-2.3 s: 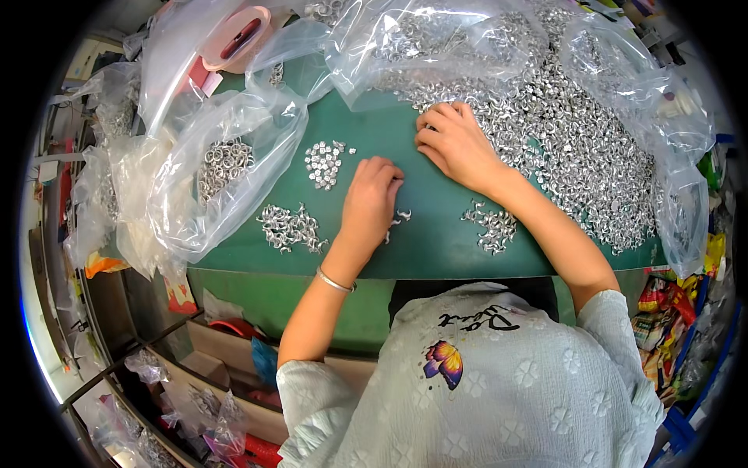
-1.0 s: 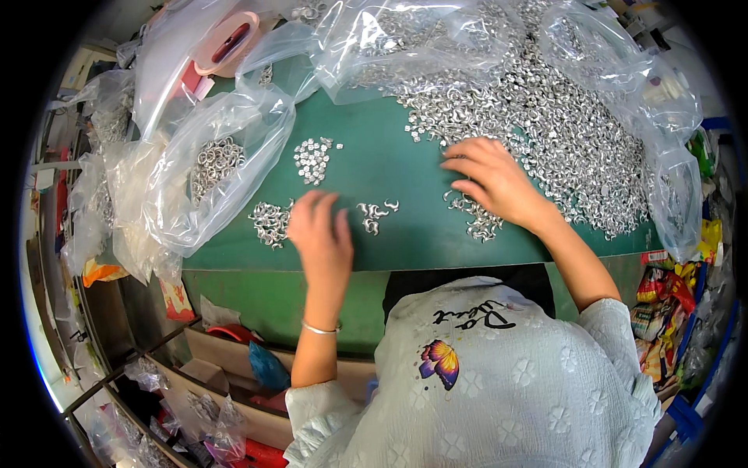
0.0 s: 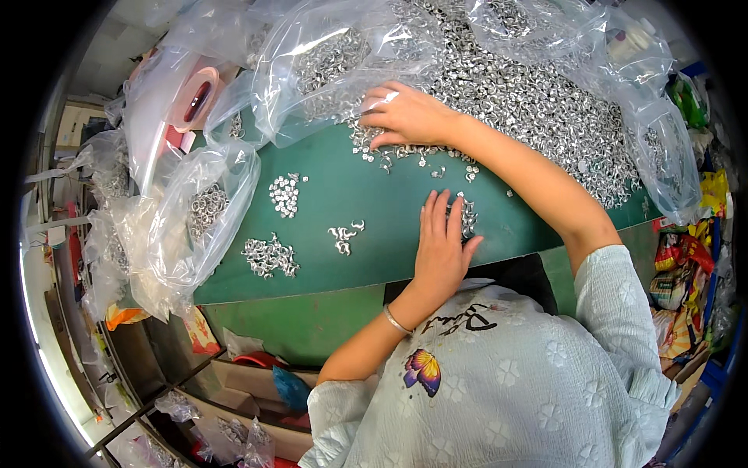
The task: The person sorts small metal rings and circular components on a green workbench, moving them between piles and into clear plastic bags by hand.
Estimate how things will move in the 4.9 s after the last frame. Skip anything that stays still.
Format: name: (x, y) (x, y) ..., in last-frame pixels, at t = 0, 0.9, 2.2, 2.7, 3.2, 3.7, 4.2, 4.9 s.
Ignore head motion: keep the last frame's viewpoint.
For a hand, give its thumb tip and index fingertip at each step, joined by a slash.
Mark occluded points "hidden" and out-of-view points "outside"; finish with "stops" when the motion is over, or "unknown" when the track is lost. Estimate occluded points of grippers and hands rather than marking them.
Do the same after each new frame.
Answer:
left hand: (473, 236)/(457, 198) (390, 199)/(389, 177) (359, 212)/(338, 178) (355, 193)/(350, 187) (347, 203)/(339, 192) (338, 213)/(334, 194) (353, 211)/(342, 192) (345, 209)/(332, 188)
right hand: (373, 149)/(364, 122) (415, 189)/(415, 179) (381, 186)/(375, 179) (401, 162)/(385, 141) (413, 194)/(397, 170) (389, 162)/(382, 157) (382, 192)/(377, 185) (392, 159)/(385, 146)

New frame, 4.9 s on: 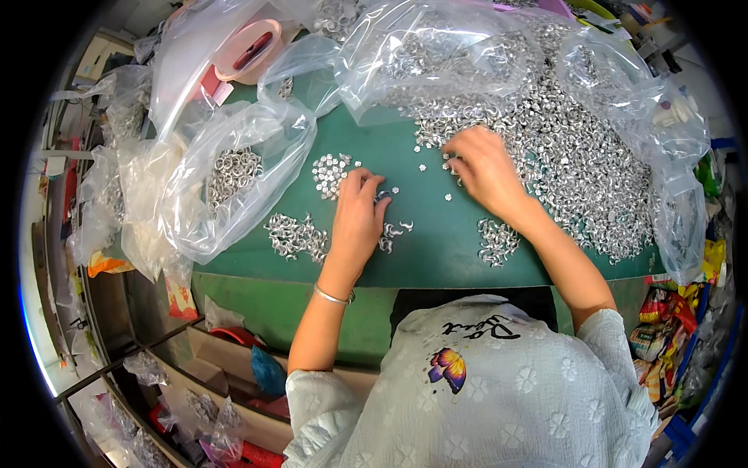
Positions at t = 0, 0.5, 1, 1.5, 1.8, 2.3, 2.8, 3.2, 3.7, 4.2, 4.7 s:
bunch of small curved metal pieces: (497, 241) (497, 241) (497, 241) (497, 241) (497, 241) (483, 257) (490, 289) (495, 314) hidden hidden hidden
left hand: (387, 203)/(381, 179) (384, 201)/(382, 188) (360, 227)/(358, 215) (412, 274)/(412, 262) (482, 306)/(488, 297) (477, 271)/(503, 279) (488, 278)/(502, 290) (501, 287)/(498, 295) (565, 29)/(569, 26) (510, 197)/(517, 189) (281, 222)/(276, 206)
right hand: (451, 166)/(448, 151) (426, 184)/(424, 174) (443, 174)/(441, 164) (527, 229)/(518, 219) (525, 200)/(521, 194) (480, 268)/(467, 248) (475, 326)/(470, 316) (559, 260)/(559, 256) (542, 250)/(544, 243) (573, 181)/(573, 167) (389, 258)/(368, 241)

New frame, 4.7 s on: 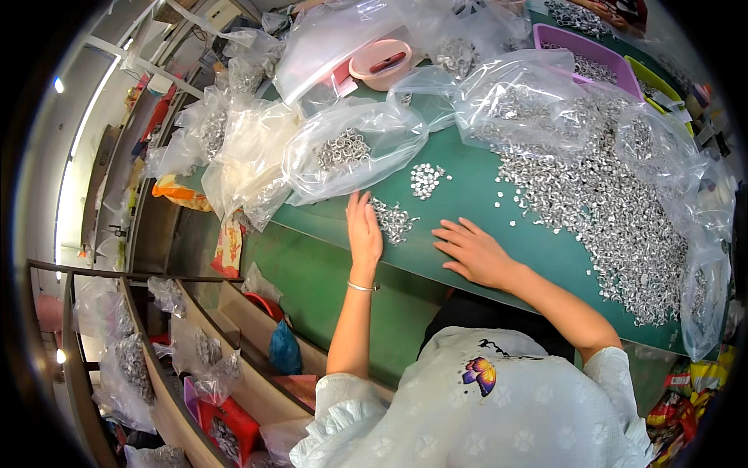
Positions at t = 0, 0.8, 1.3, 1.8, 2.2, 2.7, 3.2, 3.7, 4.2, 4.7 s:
larger bunch of curved metal pieces: (392, 220) (382, 206) (386, 224) (380, 250) (373, 255) (419, 250) (480, 242) (506, 92) hidden hidden
left hand: (367, 206)/(367, 193) (388, 211)/(378, 194) (347, 241)/(337, 227) (377, 261)/(356, 250) (373, 263)/(362, 247) (373, 270)/(360, 252) (459, 217)/(460, 195) (489, 75)/(495, 70) (482, 104)/(478, 97) (427, 283)/(448, 285)
right hand: (448, 263)/(436, 243) (387, 214)/(389, 194) (390, 202)/(385, 190) (388, 253)/(379, 241) (383, 255)/(375, 249) (372, 266)/(362, 254) (479, 214)/(463, 209) (523, 76)/(506, 78) (526, 110)/(528, 102) (468, 235)/(459, 216)

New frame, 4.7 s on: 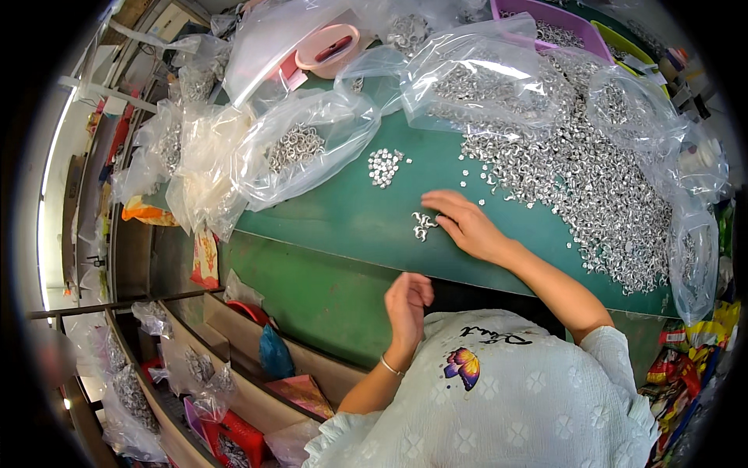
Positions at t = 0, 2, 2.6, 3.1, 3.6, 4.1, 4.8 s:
small cluster of metal hooks: (423, 225) (662, 275) hidden hidden hidden hidden hidden
left hand: (400, 275)/(422, 273) (624, 255)/(642, 236) (465, 195)/(450, 161) (507, 215)/(511, 183) (524, 179)/(525, 145) (514, 161)/(524, 123) (499, 180)/(524, 160)
right hand: (437, 220)/(424, 200) (674, 261)/(673, 247) (584, 229)/(603, 196) (525, 210)/(524, 188) (563, 206)/(576, 176) (520, 163)/(538, 127) (509, 217)/(526, 181)

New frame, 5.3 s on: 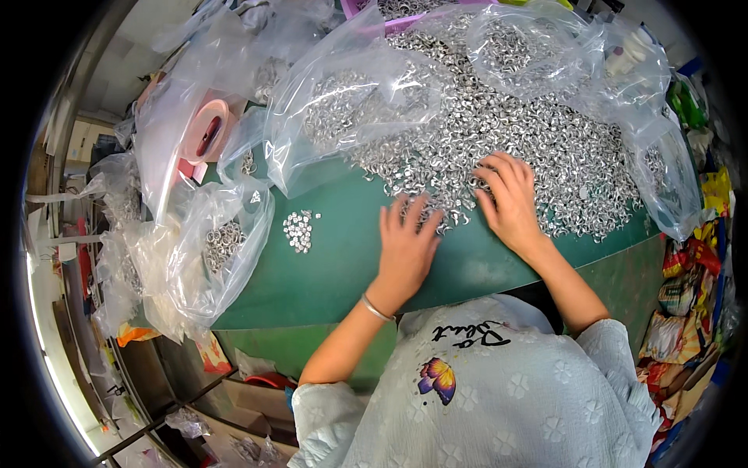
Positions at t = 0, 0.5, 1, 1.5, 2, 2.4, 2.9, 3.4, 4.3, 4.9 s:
left hand: (426, 235)/(437, 210) (383, 210)/(382, 198) (390, 229)/(387, 203) (405, 253)/(402, 242) (436, 262)/(429, 236) (440, 254)/(437, 235) (417, 276)/(418, 263) (364, 266)/(358, 252) (361, 260)/(359, 244) (356, 265)/(355, 250)
right hand: (472, 197)/(471, 174) (457, 208)/(456, 188) (440, 229)/(433, 215) (461, 230)/(458, 218) (461, 243)/(453, 226) (468, 244)/(465, 231) (432, 240)/(420, 222) (422, 254)/(402, 231) (407, 241)/(391, 216) (420, 249)/(406, 232)

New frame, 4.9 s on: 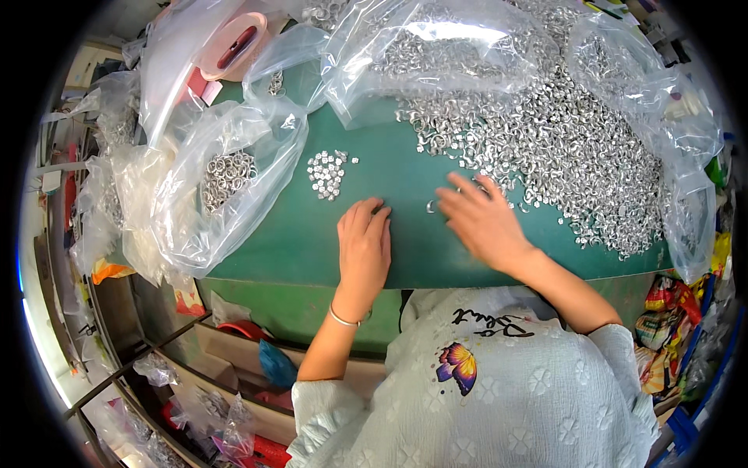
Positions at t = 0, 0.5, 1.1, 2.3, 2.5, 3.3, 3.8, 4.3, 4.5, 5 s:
left hand: (384, 226)/(387, 208) (417, 162)/(421, 141) (404, 179)/(406, 166) (403, 128)/(398, 108) (399, 151)/(398, 135) (389, 223)/(388, 206) (403, 231)/(402, 216) (448, 160)/(466, 138) (427, 150)/(435, 135) (443, 144)/(447, 129)
right hand: (457, 222)/(446, 201) (460, 193)/(446, 166) (463, 228)/(450, 207) (441, 147)/(437, 121) (476, 137)/(479, 115) (424, 206)/(415, 190) (491, 165)/(493, 137) (481, 207)/(475, 182) (505, 192)/(504, 174) (469, 142)/(466, 131)

